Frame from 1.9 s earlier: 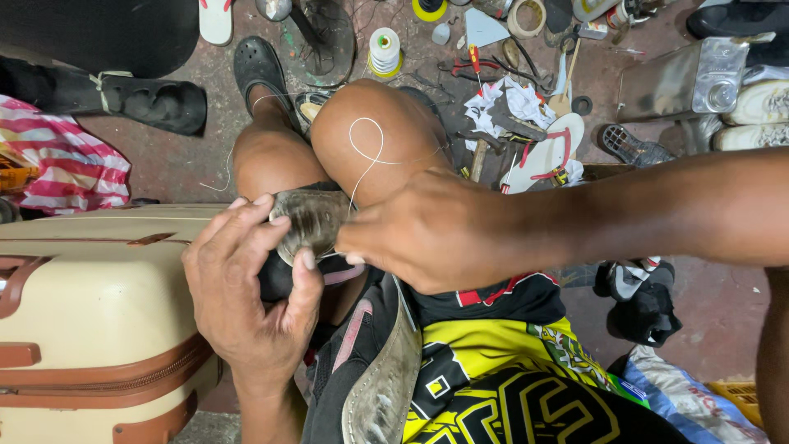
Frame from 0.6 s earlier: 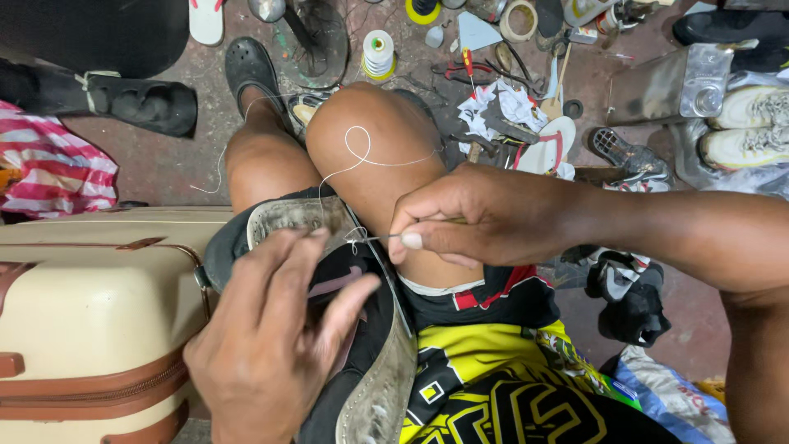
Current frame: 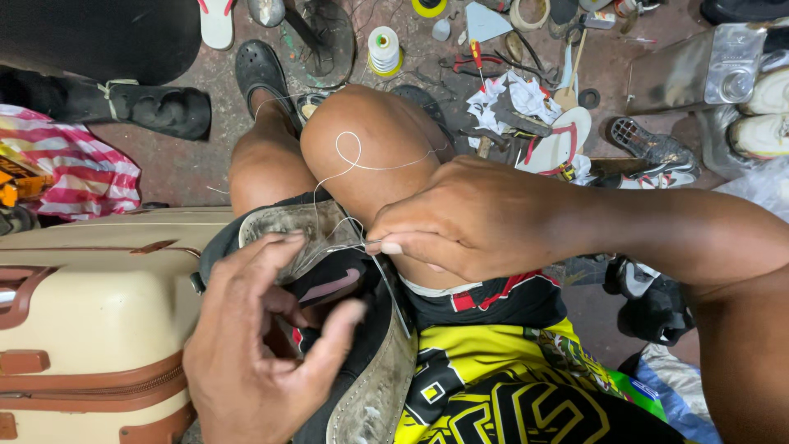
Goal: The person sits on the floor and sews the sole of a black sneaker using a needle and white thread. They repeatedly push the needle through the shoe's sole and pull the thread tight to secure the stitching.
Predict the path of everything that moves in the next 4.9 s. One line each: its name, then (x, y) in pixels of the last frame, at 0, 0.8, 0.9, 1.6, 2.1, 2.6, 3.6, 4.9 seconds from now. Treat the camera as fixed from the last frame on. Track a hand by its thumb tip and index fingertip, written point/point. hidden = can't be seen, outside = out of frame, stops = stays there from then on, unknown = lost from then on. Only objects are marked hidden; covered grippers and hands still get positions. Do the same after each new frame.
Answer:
wooden-handled stitching awl: (367, 244) (381, 260) (375, 254) (404, 260) (344, 292) (443, 184) hidden (401, 252)
white thread: (348, 160) (283, 267) (244, 272) (331, 299) (330, 295) (341, 252) (346, 290) (369, 242)
left hand: (340, 301)/(287, 250) (258, 294)/(242, 294) (219, 324)/(195, 315) (353, 343)/(260, 254) (383, 322)/(271, 235) (401, 333)/(268, 231) (402, 337)/(252, 234) (245, 293)/(244, 327)
right hand: (394, 251)/(376, 249) (405, 264)/(403, 253) (391, 258)/(375, 245) (377, 297)/(377, 288) (322, 314)/(316, 294) (418, 201)/(415, 179) unknown

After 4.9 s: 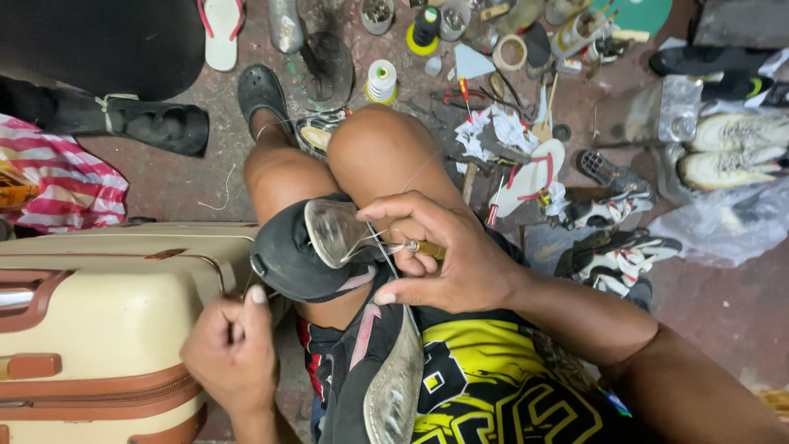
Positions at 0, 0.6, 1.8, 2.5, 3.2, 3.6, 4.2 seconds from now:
black sneaker with pink logo: (314, 247) (305, 245) (310, 229) (291, 221) (323, 211) (347, 188) (364, 175)
wooden-handled stitching awl: (422, 248) (406, 247) (399, 224) (322, 171) (409, 230) (400, 225) (417, 234)
white thread: (376, 244) (364, 249) (355, 233) (313, 201) (436, 152) stops
left hand: (256, 291)/(253, 326) (280, 293)/(287, 283) (329, 265)/(326, 256) (319, 249)/(323, 236) (323, 268)/(305, 245) (304, 261)/(299, 241) (313, 262)/(308, 237)
right hand: (385, 299)/(363, 218) (382, 296)/(350, 210) (380, 232)/(390, 252) (297, 184)/(324, 205) (387, 234)/(363, 219) (376, 230)/(346, 218) (397, 243)/(366, 230)

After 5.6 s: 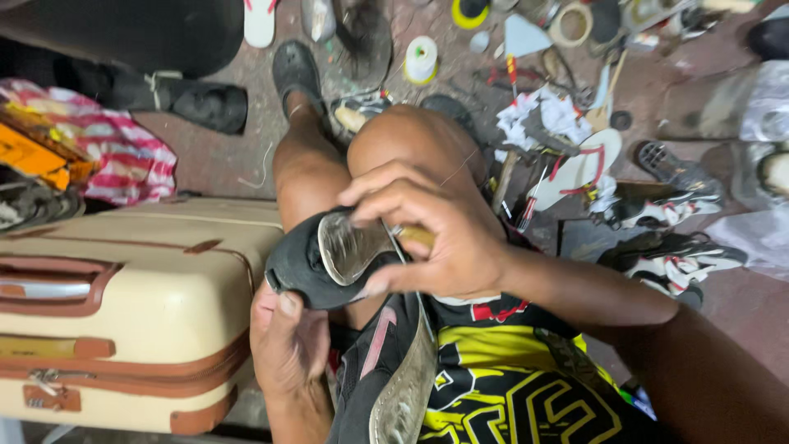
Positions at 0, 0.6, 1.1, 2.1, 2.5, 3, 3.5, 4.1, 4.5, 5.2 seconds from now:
black sneaker with pink logo: (330, 257) (357, 308) (405, 294) (387, 260) (387, 269) (382, 271) (358, 309) (336, 312) (335, 312) (351, 315)
wooden-handled stitching awl: (413, 234) (442, 286) (463, 283) (494, 297) (487, 296) (477, 299) (460, 306) (432, 311) (427, 314) (540, 210)
left hand: (286, 291)/(305, 243) (374, 330)/(371, 276) (413, 341)/(413, 299) (411, 330)/(410, 298) (417, 329)/(415, 300) (391, 334)/(391, 294) (352, 381)/(335, 296) (350, 359)/(316, 295) (353, 349)/(312, 302) (369, 344)/(298, 288)
right hand: (372, 275)/(361, 210) (415, 329)/(386, 250) (437, 296)/(430, 264) (464, 291)/(475, 278) (462, 292)/(468, 277) (450, 306)/(455, 287) (429, 322)/(421, 301) (395, 343)/(385, 315) (390, 345)/(379, 318) (537, 183)/(516, 176)

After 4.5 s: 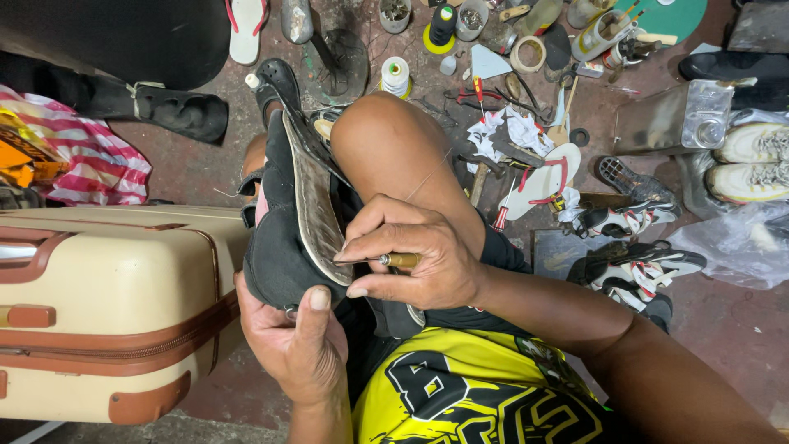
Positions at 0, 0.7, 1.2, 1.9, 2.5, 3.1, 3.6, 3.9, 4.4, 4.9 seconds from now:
black sneaker with pink logo: (293, 222) (307, 208) (286, 196) (247, 175) (341, 190) (372, 165) (347, 150) (347, 150) (347, 150) (354, 142)
wooden-handled stitching awl: (394, 260) (508, 183) (542, 192) (512, 211) (520, 214) (502, 183) (453, 169) (467, 156) (437, 144) (455, 140)
white thread: (417, 191) (417, 191) (417, 191) (417, 191) (434, 193) (458, 164) (405, 181) (409, 168) (390, 184) (420, 139)
left hand: (317, 292)/(278, 253) (331, 276)/(262, 226) unknown
right hand: (358, 296)/(345, 261) (503, 156)/(484, 153) (544, 164)/(524, 165) (502, 201)/(489, 204) (511, 204)/(498, 191) (502, 149)/(484, 168) (449, 126)/(444, 153) (467, 123)/(459, 147) (432, 143)/(433, 165) (457, 113)/(424, 127)

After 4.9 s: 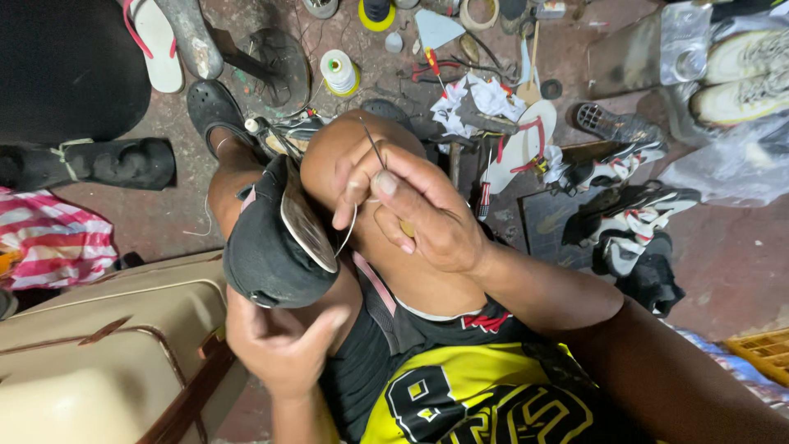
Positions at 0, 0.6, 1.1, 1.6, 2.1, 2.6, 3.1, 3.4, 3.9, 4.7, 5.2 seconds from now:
black sneaker with pink logo: (279, 241) (261, 227) (248, 223) (261, 225) (263, 226) (264, 224) (262, 230) (265, 233) (266, 232) (250, 249) (250, 240)
wooden-handled stitching awl: (394, 203) (328, 248) hidden hidden hidden hidden hidden (318, 262) (320, 266) (324, 273) hidden
white thread: (349, 228) (424, 156) stops
left hand: (323, 294)/(274, 255) (284, 278)/(252, 249) (235, 298)/(216, 237) (248, 299)/(222, 244) (251, 299)/(224, 245) (266, 290)/(242, 255) (276, 286)/(251, 258) (279, 284)/(258, 260) (294, 286)/(273, 259) (287, 289)/(275, 278) (290, 290)/(272, 267)
right hand: (388, 176)/(358, 192) (336, 248)/(307, 242) (331, 256)/(283, 251) (342, 272)/(289, 263) (340, 272)/(286, 262) (359, 279)/(302, 253) (345, 274)/(313, 256) (351, 272)/(322, 261) (360, 261)/(323, 254) (344, 284)/(316, 277) (361, 274)/(316, 262)

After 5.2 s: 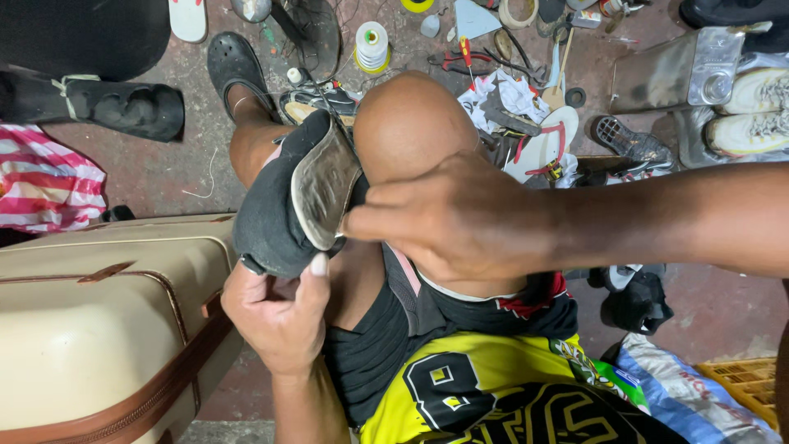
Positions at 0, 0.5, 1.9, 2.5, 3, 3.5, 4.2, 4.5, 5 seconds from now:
black sneaker with pink logo: (296, 197) (295, 214) (304, 208) (309, 205) stops
wooden-handled stitching awl: hidden hidden hidden (424, 197) (435, 174) (421, 199) (367, 219) (385, 209) (415, 193)
white thread: (482, 138) (482, 138) (482, 138) (482, 138) (264, 279) (370, 218) (363, 221) (373, 214) (388, 203)
left hand: (317, 258)/(299, 233) (330, 267)/(301, 249) (331, 254)/(300, 241) (231, 292)/(214, 282) (238, 279)/(260, 280) (305, 234)/(319, 244) (313, 239)/(312, 240) (317, 245)/(310, 247) (274, 242)/(270, 228)
right hand: (398, 249)/(355, 230) (403, 263)/(355, 247) (358, 250)/(351, 234) (405, 217)/(383, 215) (406, 208)/(390, 211) (397, 218)/(374, 212) (413, 232)/(379, 211) (402, 244)/(383, 219) (413, 209)/(458, 181)

